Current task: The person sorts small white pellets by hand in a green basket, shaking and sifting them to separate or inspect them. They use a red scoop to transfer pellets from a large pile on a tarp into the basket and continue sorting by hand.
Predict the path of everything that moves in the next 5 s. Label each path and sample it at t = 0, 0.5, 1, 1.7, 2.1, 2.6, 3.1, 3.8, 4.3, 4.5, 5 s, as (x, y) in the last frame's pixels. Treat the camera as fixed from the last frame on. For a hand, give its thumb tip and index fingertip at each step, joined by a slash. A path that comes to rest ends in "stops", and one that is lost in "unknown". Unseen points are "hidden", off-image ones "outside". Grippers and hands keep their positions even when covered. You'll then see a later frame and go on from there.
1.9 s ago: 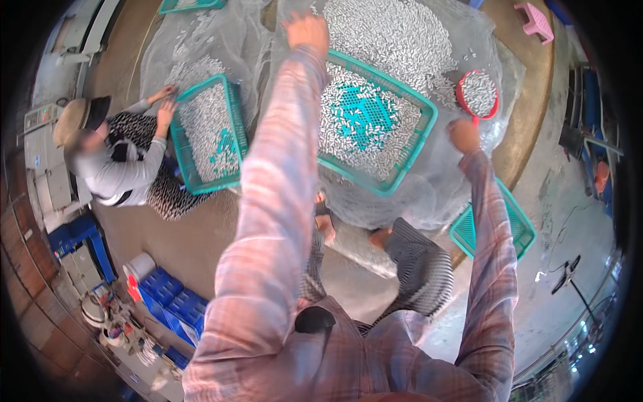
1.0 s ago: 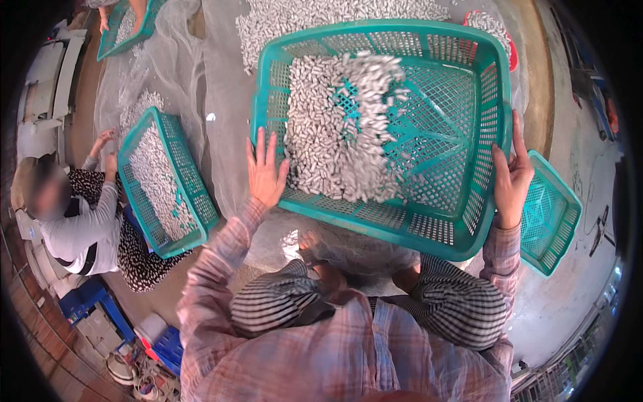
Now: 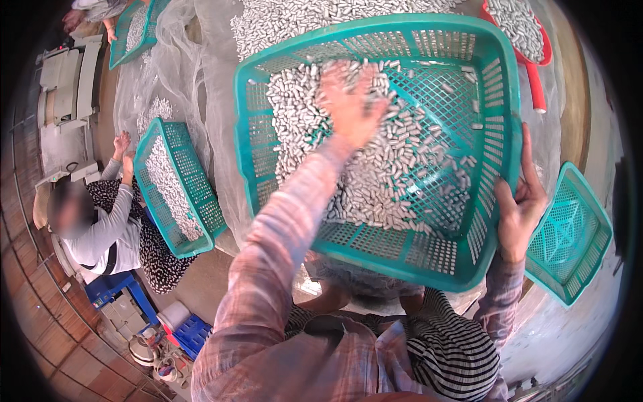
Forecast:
green plastic sifting basket: (380, 149) (390, 147) (392, 156) (388, 174) (395, 171) (395, 165) (397, 163) (405, 166) (377, 144) (383, 146) (363, 157)
batch of small white pellets: (357, 149) (365, 159) (378, 162) (381, 172) (386, 160) (382, 153) (384, 155) (385, 158) (370, 141) (383, 148) (355, 158)
left hand: (385, 102)/(369, 69) (346, 126)/(330, 98) (356, 173)/(364, 142) (297, 100)/(267, 101) (437, 223)/(456, 201) (486, 158)/(488, 114) (416, 98)/(387, 65) (485, 185)/(494, 141) (437, 191)/(439, 152) (331, 207)/(352, 179) (277, 215)/(259, 166)
right hand: (500, 179)/(522, 127) (500, 203)/(523, 153) (506, 204)/(531, 154) (509, 209)/(530, 155) (516, 192)/(536, 138) (511, 190)/(532, 133) (510, 180)/(530, 120) (516, 199)/(531, 138) (499, 148)/(505, 110) (525, 142)/(529, 111) (440, 130)/(450, 101)

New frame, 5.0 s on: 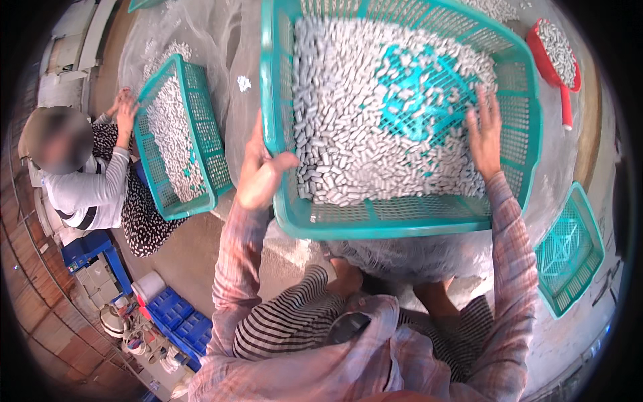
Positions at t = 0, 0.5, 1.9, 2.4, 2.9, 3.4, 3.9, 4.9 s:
green plastic sifting basket: (397, 116) (369, 122) (341, 131) (340, 133) (343, 125) (328, 135) (345, 129) (377, 116)
batch of small white pellets: (382, 121) (381, 124) (368, 144) (368, 141) (363, 131) (351, 133) (365, 127) (389, 117)
left hand: (291, 165)/(278, 108) (273, 191)/(246, 135) (245, 203)/(220, 140) (243, 198)/(224, 137) (243, 194)/(225, 134) (249, 180)/(225, 112) (262, 187)/(238, 123) (298, 101)/(296, 59)
right hand: (467, 111)/(479, 87) (309, 156)/(299, 121) (414, 170)/(406, 135) (386, 221)/(363, 200) (328, 219)/(300, 197) (350, 172)/(331, 140) (293, 173)/(275, 142) (506, 147)/(513, 120)

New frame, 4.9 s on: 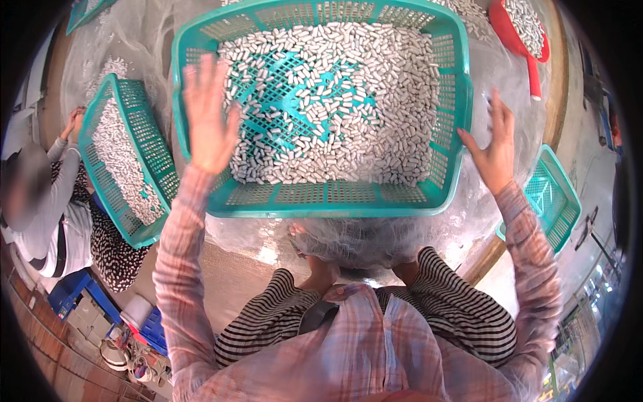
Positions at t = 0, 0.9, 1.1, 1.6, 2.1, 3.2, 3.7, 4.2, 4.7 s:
green plastic sifting basket: (323, 107) (382, 115) (385, 118) (409, 125) (415, 123) (407, 127) (393, 124) (399, 122) (389, 118)
batch of small white pellets: (337, 107) (375, 112) (379, 118) (384, 123) (386, 125) (385, 123) (375, 121) (375, 123) (369, 121)
left hand: (235, 103)/(226, 60) (430, 193)/(447, 161) (354, 126)/(360, 90) (361, 173)/(374, 144) (398, 222)/(418, 204) (479, 145)/(481, 116) (425, 87)/(407, 48) (353, 95)/(335, 55) (377, 177)/(395, 149)
right hand: (469, 125)/(476, 97) (511, 129)/(511, 103) (514, 136)/(517, 112) (540, 142)/(545, 112) (541, 136)/(546, 106) (545, 128)/(549, 96) (533, 111)/(534, 85) (541, 111)/(540, 84) (533, 112)/(529, 88)

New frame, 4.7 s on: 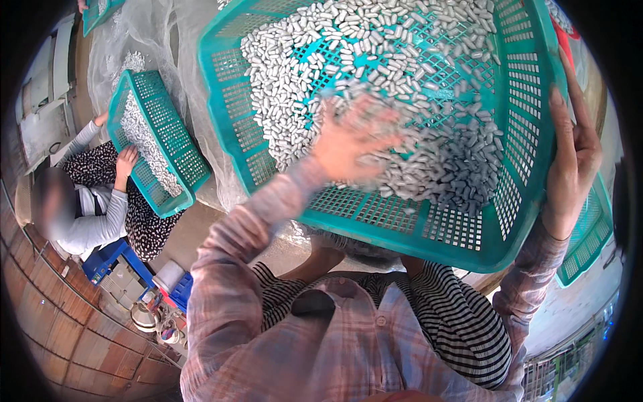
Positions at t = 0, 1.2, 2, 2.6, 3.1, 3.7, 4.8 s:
green plastic sifting basket: (380, 103) (396, 116) (397, 113) (381, 106) (380, 103) (354, 97) (277, 137)
batch of small white pellets: (372, 103) (380, 108) (386, 107) (361, 104) (366, 102) (347, 98) (328, 121)
left hand: (384, 163)/(402, 133) (398, 192)/(422, 173) (409, 82)/(407, 48) (364, 25)/(342, 5) (358, 102)/(359, 67) (315, 190)/(345, 165) (212, 213)/(180, 158)
right hand: (559, 98)/(555, 65) (564, 111)/(567, 75) (566, 107)/(569, 73) (559, 96)/(562, 57) (554, 97)/(555, 60) (528, 89)/(535, 59) (316, 193)/(296, 171)

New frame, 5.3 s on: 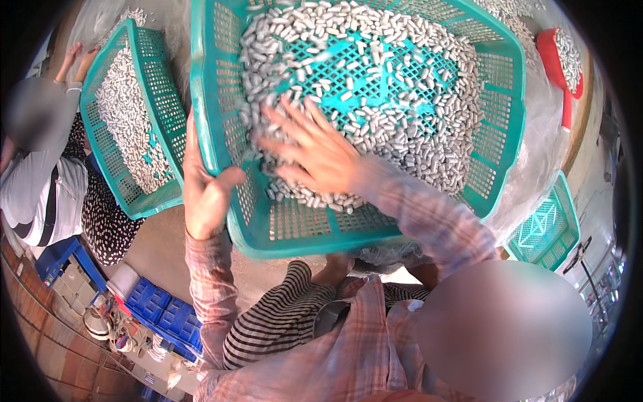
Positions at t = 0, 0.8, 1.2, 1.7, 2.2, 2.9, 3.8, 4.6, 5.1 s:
green plastic sifting basket: (354, 111) (339, 116) (350, 111) (347, 110) (347, 109) (369, 81) (423, 108) (421, 115) (425, 120)
batch of small white pellets: (364, 109) (353, 123) (358, 115) (355, 114) (358, 106) (388, 85) (399, 109) (424, 113) (409, 118)
left hand: (238, 177)/(203, 105) (222, 196)/(181, 126) (228, 183)/(189, 105) (224, 184)/(183, 105) (231, 195)/(177, 96) (336, 158)/(320, 103) (361, 137)/(371, 103) (424, 53)/(410, 23) (400, 150)/(416, 113)
right hand: (292, 172)/(271, 145) (356, 207)/(333, 181) (271, 129)/(260, 88) (311, 90)/(310, 44) (329, 84)/(328, 39) (499, 126)/(502, 106) (553, 169)/(560, 137) (553, 169)/(566, 138) (551, 166)/(561, 142)

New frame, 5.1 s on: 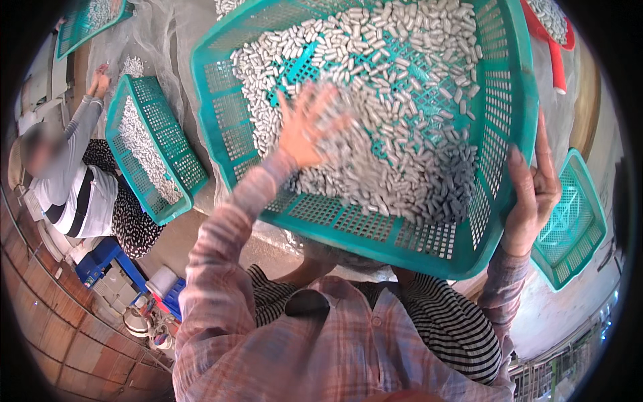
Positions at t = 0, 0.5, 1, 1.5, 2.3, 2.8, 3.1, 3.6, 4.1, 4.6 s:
green plastic sifting basket: (367, 116) (357, 115) (355, 112) (355, 119) (346, 106) (358, 97) (336, 98) (326, 98) (282, 130) (281, 118)
batch of small white pellets: (362, 116) (361, 110) (358, 105) (354, 115) (344, 107) (349, 100) (335, 96) (326, 102) (325, 113) (321, 99)
left hand: (352, 149)/(357, 111) (344, 155)/(358, 124) (377, 5)/outside (318, 73)/(308, 45) (273, 61)/(253, 52) (341, 177)/(363, 153) (395, 102)/(383, 60) (225, 156)/(214, 129) (201, 205)/(176, 165) (196, 198)/(166, 151)
right hand: (513, 138)/(532, 102) (517, 140)/(534, 98) (519, 132)/(540, 87) (512, 137)/(530, 94) (494, 125)/(509, 83) (499, 117)/(516, 78) (490, 98)/(500, 65) (484, 100)/(504, 71) (436, 113)/(420, 65) (249, 143)/(235, 117)

